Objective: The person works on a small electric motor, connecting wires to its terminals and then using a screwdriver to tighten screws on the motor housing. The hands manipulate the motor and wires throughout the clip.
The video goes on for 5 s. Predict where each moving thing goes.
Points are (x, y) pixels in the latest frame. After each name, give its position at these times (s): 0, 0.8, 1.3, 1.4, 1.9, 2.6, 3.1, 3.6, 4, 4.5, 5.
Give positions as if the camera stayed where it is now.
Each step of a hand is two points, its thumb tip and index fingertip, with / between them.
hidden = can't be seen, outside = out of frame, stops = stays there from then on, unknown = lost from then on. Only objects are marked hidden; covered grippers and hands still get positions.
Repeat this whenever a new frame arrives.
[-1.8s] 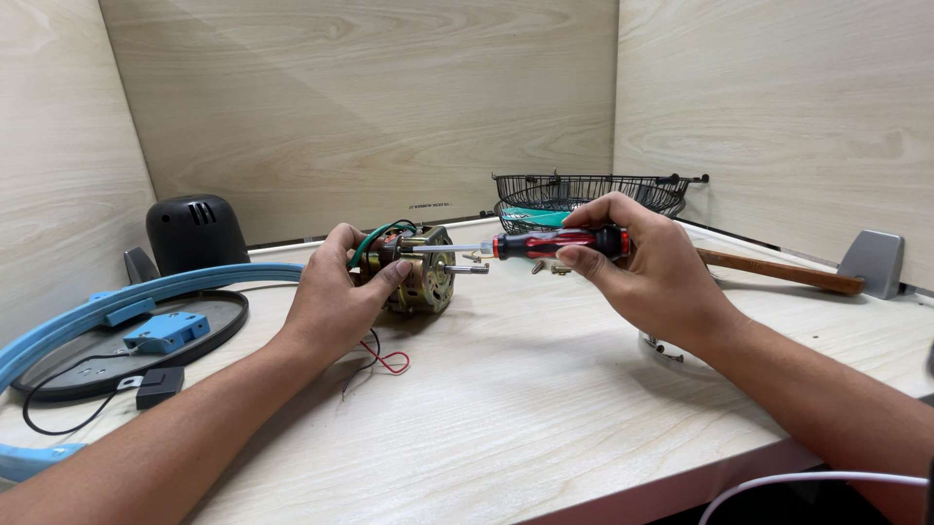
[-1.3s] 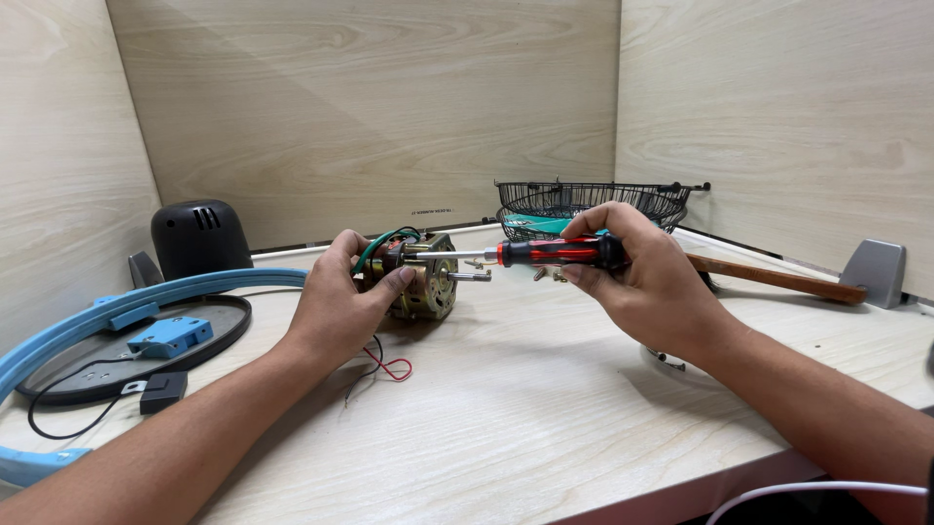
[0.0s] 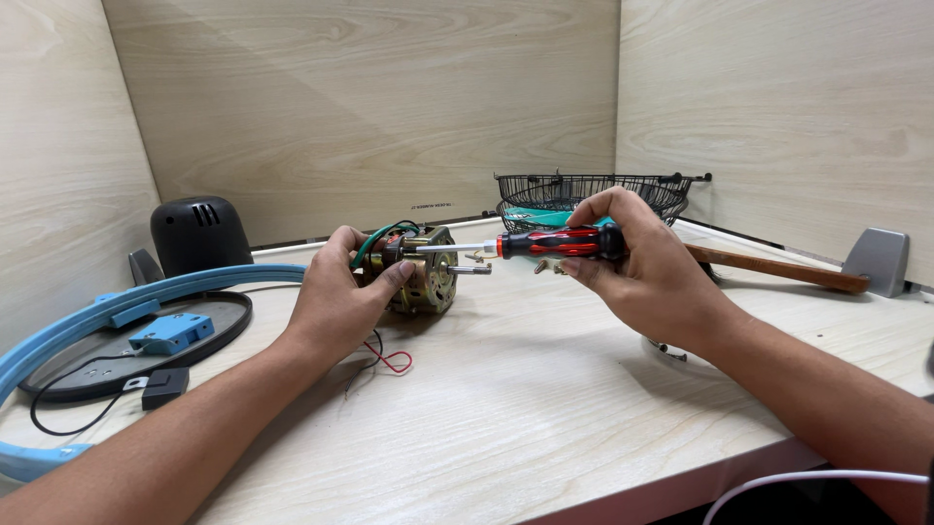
right hand: (565, 264)/(574, 227) (568, 262)/(570, 230) (568, 264)/(572, 228) (566, 260)/(566, 229) (566, 269)/(572, 230) (567, 260)/(572, 229) (557, 251)/(555, 226) (569, 253)/(563, 234) (562, 258)/(564, 233) (559, 270)/(570, 234) (560, 252)/(559, 234)

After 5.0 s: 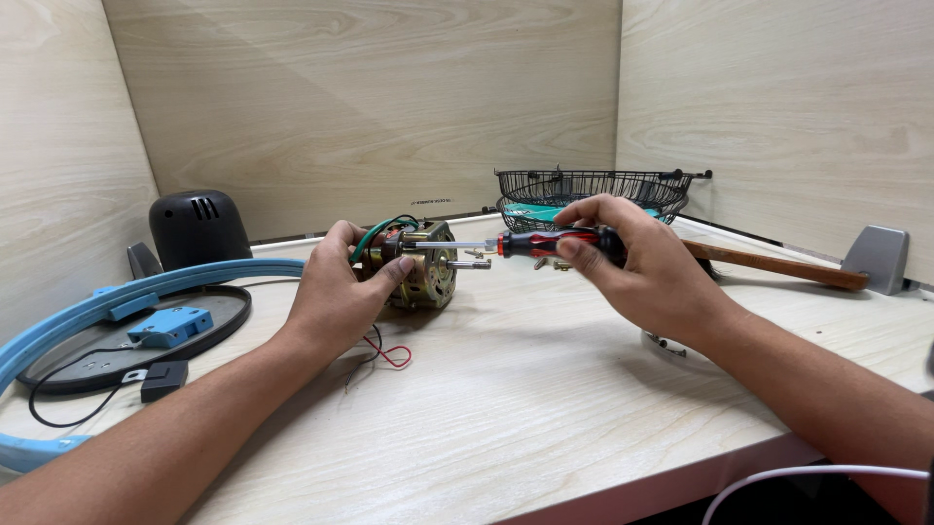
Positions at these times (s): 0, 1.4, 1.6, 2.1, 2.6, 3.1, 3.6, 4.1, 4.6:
right hand: (560, 248)/(560, 231) (565, 262)/(571, 226) (567, 253)/(571, 229) (563, 267)/(570, 239) (555, 260)/(564, 224) (554, 255)/(557, 223) (562, 253)/(564, 230) (559, 263)/(559, 229) (555, 266)/(555, 229)

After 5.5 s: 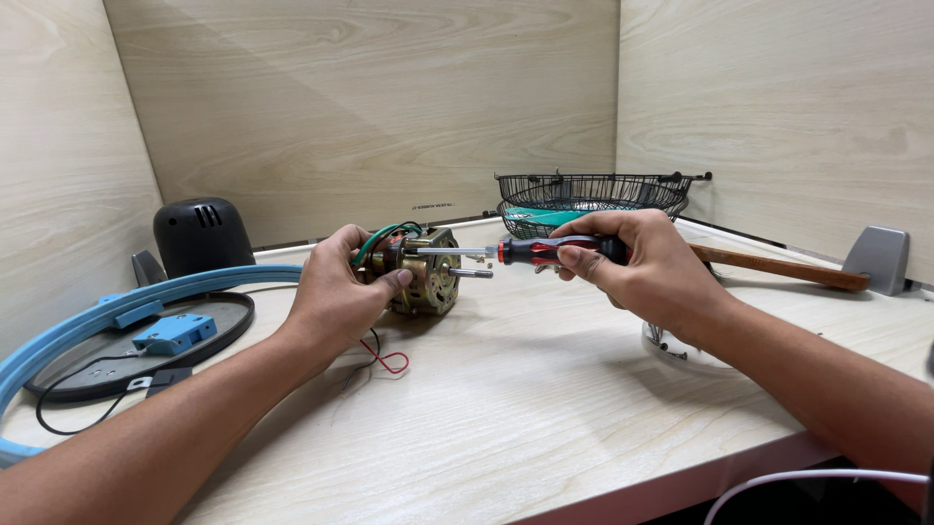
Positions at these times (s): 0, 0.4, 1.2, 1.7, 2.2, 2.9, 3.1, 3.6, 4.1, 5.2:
red and black screwdriver: (536, 251) (540, 249) (574, 216) (563, 219) (546, 231) (540, 242) stops
left hand: (409, 275)/(394, 258) (413, 272)/(393, 259) (414, 250)/(389, 248) (396, 287)/(359, 215) (417, 322)/(373, 253) (386, 257)/(375, 262) (395, 261)/(379, 265) (400, 263)/(384, 268) (401, 265)/(384, 265) (382, 263)/(383, 259)
right hand: (557, 259)/(550, 248) (567, 256)/(554, 246) (598, 228)/(595, 215) (592, 233)/(585, 214) (579, 246)/(570, 223) (574, 265)/(564, 237) (574, 269)/(562, 241) (570, 265)/(560, 236) (573, 262)/(577, 232) (577, 255)/(578, 229)

